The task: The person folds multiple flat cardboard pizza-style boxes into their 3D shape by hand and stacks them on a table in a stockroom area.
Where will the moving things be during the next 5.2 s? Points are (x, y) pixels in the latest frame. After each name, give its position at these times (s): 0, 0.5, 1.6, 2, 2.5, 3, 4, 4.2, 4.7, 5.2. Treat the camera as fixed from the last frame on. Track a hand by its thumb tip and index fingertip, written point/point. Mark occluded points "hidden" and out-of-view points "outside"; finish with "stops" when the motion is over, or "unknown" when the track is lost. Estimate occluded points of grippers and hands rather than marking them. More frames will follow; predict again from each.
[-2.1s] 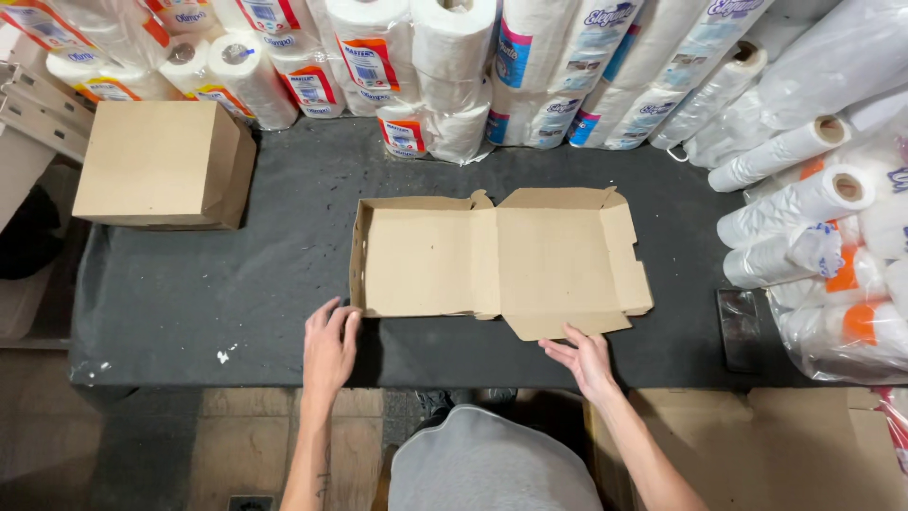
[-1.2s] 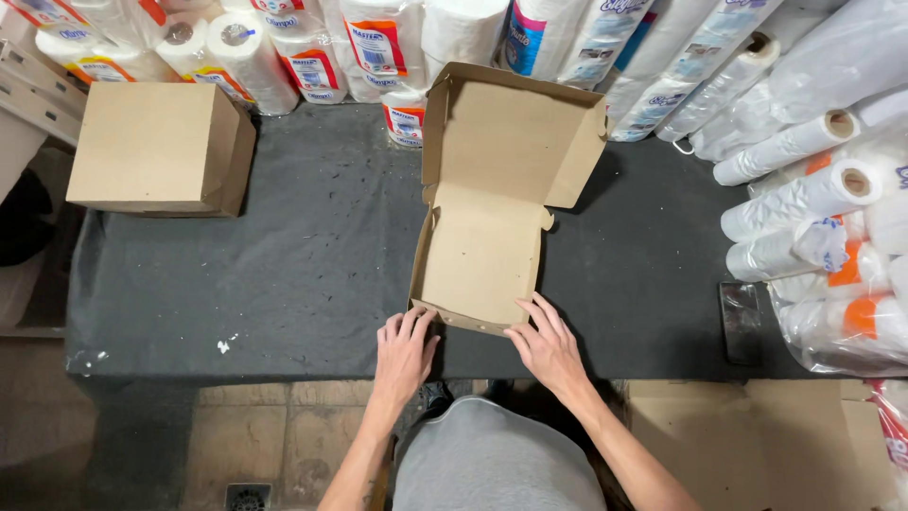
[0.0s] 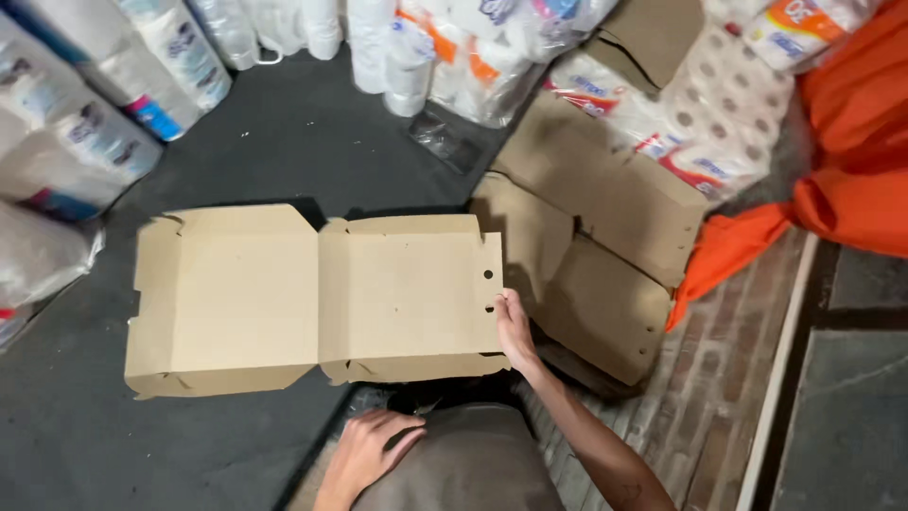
brown cardboard pizza box: (319, 298) (594, 269) (653, 260) (631, 260) (623, 252) (633, 229) (365, 318) stops
brown cardboard pizza box: outside outside outside outside outside outside outside outside outside (147, 412)
left hand: (421, 431)/(421, 426) (480, 398)/(478, 395) (488, 388)/(490, 381) (478, 388)/(478, 379) (455, 397)/(454, 386) (447, 393)/(447, 385) outside outside outside (235, 434)/(239, 441)
right hand: (500, 299)/(496, 302) (668, 345)/(673, 338) (634, 370)/(664, 336) (615, 372)/(649, 324) (580, 361)/(590, 302) (513, 309)/(533, 252) (439, 310)/(459, 310) (427, 331)/(445, 329) (385, 343)/(406, 331) (306, 405)/(283, 355)

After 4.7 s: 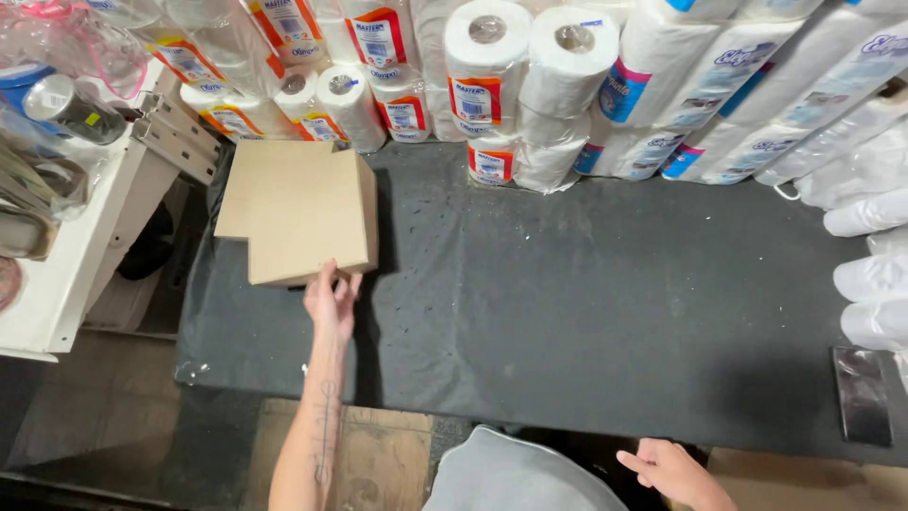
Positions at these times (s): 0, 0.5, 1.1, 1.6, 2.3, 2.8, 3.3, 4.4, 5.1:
brown cardboard pizza box: (309, 216) (527, 324) (558, 336) (583, 369) (557, 332) (560, 331) (603, 329) (620, 332) (595, 280)
left hand: (333, 262)/(327, 280) (526, 385)/(515, 387) (516, 426)/(513, 407) (519, 406)/(509, 333) (533, 389)/(500, 353) (553, 397)/(522, 368) (514, 391)/(444, 357) (486, 384)/(475, 353) (555, 371)/(551, 371)
right hand: (620, 452)/(648, 470) (558, 422)/(574, 373) (620, 382)/(614, 357) (646, 378)/(646, 348) (655, 374)/(664, 363) (586, 408)/(585, 402) (651, 392)/(645, 404) (530, 391)/(527, 387) (658, 350)/(652, 350)

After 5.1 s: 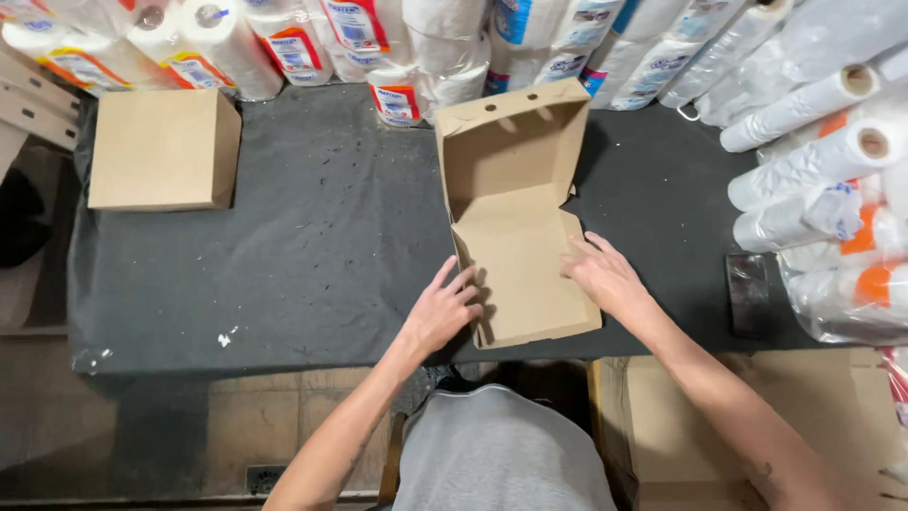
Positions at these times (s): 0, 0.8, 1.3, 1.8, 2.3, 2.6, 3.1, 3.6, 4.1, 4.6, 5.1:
brown cardboard pizza box: (511, 216) (529, 223) (532, 239) (529, 246) (524, 258) (510, 262) (510, 214) (520, 181) (521, 170) (522, 184) (580, 305)
left hand: (479, 309)/(476, 309) (557, 324)/(546, 321) (476, 257)/(477, 262) (472, 285)/(469, 286) (451, 290)/(445, 289) (421, 314)/(408, 302) (486, 376)/(482, 345) (450, 323)/(438, 284) (457, 306)/(448, 281) (464, 332)/(467, 321) (497, 410)/(493, 409)
right hand: (578, 279)/(573, 279) (571, 346)/(570, 347) (626, 360)/(620, 342) (496, 298)/(493, 296) (508, 370)/(516, 379) (573, 343)/(563, 351) (603, 248)/(607, 241) (531, 314)/(535, 310) (518, 311)/(520, 308) (546, 350)/(543, 356) (663, 452)/(660, 444)

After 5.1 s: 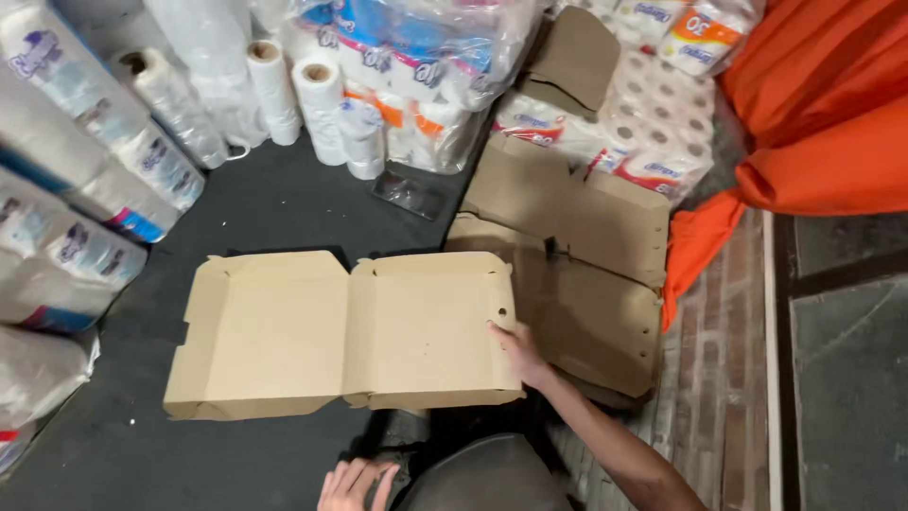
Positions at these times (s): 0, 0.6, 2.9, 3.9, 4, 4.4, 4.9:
brown cardboard pizza box: (348, 334) (551, 305) hidden hidden hidden (367, 391) (367, 391)
brown cardboard pizza box: hidden hidden outside outside outside (185, 500) (177, 446)
left hand: (394, 468)/(395, 470) (488, 427)/(489, 427) outside outside outside outside (233, 503)/(182, 498)
right hand: (489, 327)/(489, 321) (660, 335)/(665, 334) (348, 402)/(348, 415) (260, 465)/(261, 428) (256, 456)/(257, 430) (282, 392)/(276, 396) (312, 351)/(302, 317)

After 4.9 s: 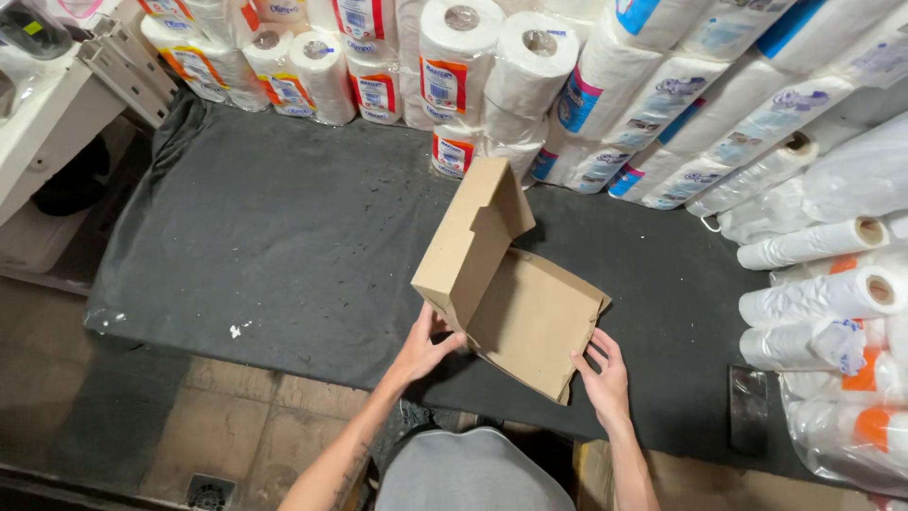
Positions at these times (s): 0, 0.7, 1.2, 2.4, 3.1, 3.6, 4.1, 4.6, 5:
brown cardboard pizza box: (504, 284) (490, 296) (488, 294) (561, 315) (522, 284) (554, 293) (554, 296) (546, 295) (529, 288)
left hand: (462, 333)/(451, 289) (478, 360)/(447, 330) (475, 362)/(438, 322) (442, 362)/(431, 332) (468, 345)/(467, 331) (534, 356)/(524, 351) (531, 362)/(525, 357) (505, 347)/(511, 342) (465, 314)/(473, 320)
right hand: (574, 351)/(596, 330) (501, 365)/(508, 369) (519, 368)/(517, 358) (462, 363)/(467, 366) (582, 348)/(576, 349) (577, 405)/(586, 403) (576, 397)/(577, 398) (605, 426)/(611, 428) (530, 370)/(528, 366)

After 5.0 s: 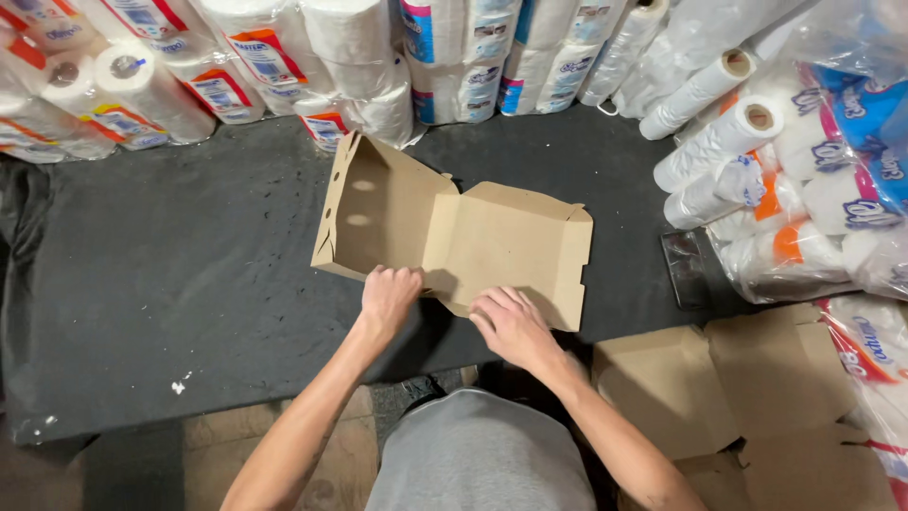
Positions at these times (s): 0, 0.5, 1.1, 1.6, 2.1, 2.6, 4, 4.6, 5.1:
brown cardboard pizza box: (451, 238) (448, 241) (451, 254) (458, 220) (448, 195) (455, 191) (469, 255) (652, 447) (674, 475)
left hand: (402, 285)/(413, 288) (402, 289)/(410, 281) (365, 305)/(344, 291) (433, 363)/(419, 374) (420, 338)/(411, 314) (416, 333)/(402, 307) (509, 452)/(520, 450) (578, 497)/(583, 502) (618, 431)/(619, 418)
right hand: (475, 316)/(473, 312) (425, 295)/(424, 294) (530, 307)/(506, 327) (554, 243)/(562, 224) (486, 328)/(490, 318) (486, 330)/(487, 326) (541, 372)/(571, 363) outside outside

